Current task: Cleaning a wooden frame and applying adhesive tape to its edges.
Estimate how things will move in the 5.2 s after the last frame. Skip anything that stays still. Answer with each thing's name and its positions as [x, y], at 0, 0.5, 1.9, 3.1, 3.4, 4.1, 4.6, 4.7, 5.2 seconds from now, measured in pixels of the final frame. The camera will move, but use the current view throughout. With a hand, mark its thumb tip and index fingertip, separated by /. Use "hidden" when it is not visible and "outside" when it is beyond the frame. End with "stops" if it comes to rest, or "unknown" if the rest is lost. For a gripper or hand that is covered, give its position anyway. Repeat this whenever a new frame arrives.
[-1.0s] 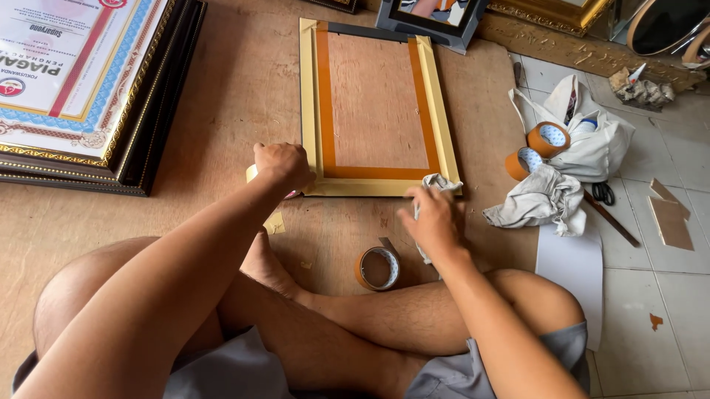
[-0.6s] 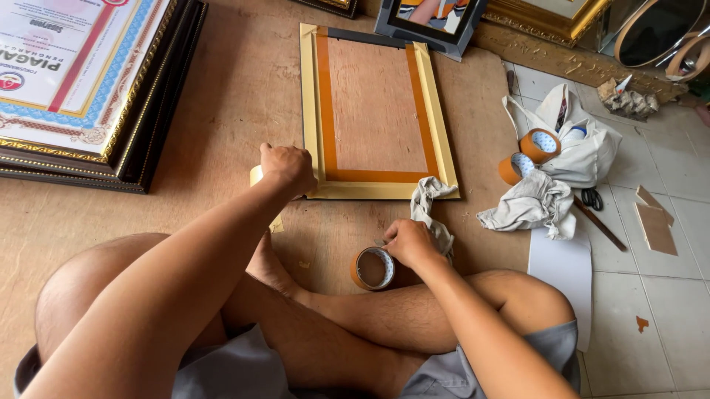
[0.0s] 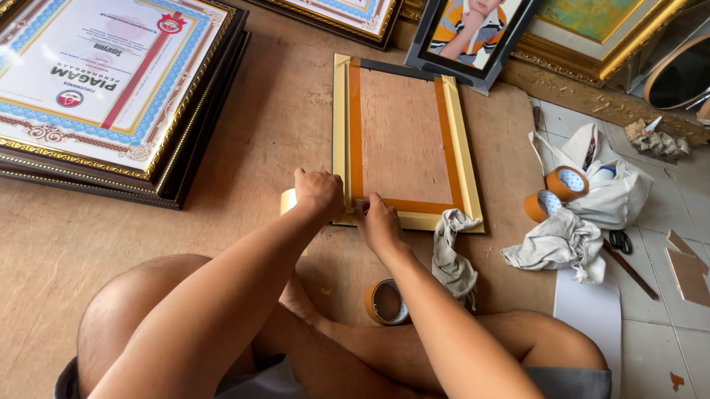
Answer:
cream tape roll with pink core: [293, 203] [292, 201] [292, 202] [291, 201] [291, 201] [291, 201] [293, 199] [317, 216] [284, 178]
left hand: [335, 201]/[330, 198] [340, 196]/[330, 188] [337, 208]/[331, 193] [337, 218]/[328, 195] [337, 218]/[328, 195] [339, 214]/[327, 189] [334, 217]/[329, 191] [344, 213]/[332, 191] [316, 174]/[315, 152]
right hand: [358, 206]/[362, 210] [351, 206]/[353, 214] [366, 237]/[370, 242] [356, 217]/[357, 224] [356, 216]/[357, 225] [356, 227]/[359, 235] [362, 228]/[365, 230] [359, 233]/[367, 220] [360, 244]/[362, 254]

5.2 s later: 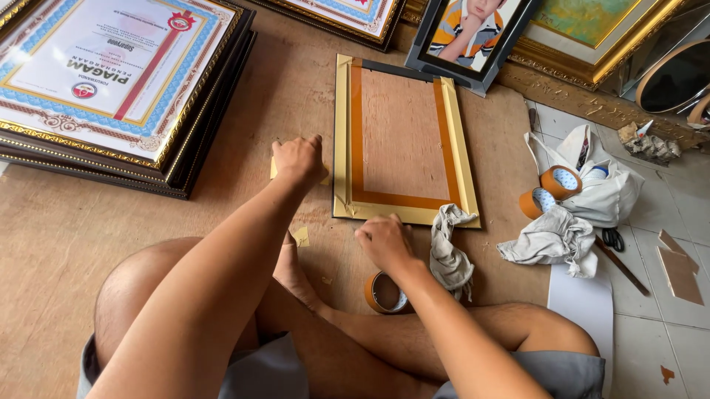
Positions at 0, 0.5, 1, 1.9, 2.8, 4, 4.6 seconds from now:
small off-white rag: [450, 252] [450, 252] [450, 252] [426, 236] [426, 238] [452, 258] [452, 258]
left hand: [317, 167]/[317, 146] [312, 169]/[305, 164] [343, 208]/[352, 206] [319, 247]/[341, 220] [346, 253]/[346, 228] [365, 215]/[353, 199] [356, 169]/[325, 167]
right hand: [359, 235]/[361, 245] [353, 217]/[365, 207] [370, 194]/[367, 198] [374, 229]/[358, 219] [379, 224]/[369, 211] [468, 226]/[473, 242] [465, 187]/[471, 194]

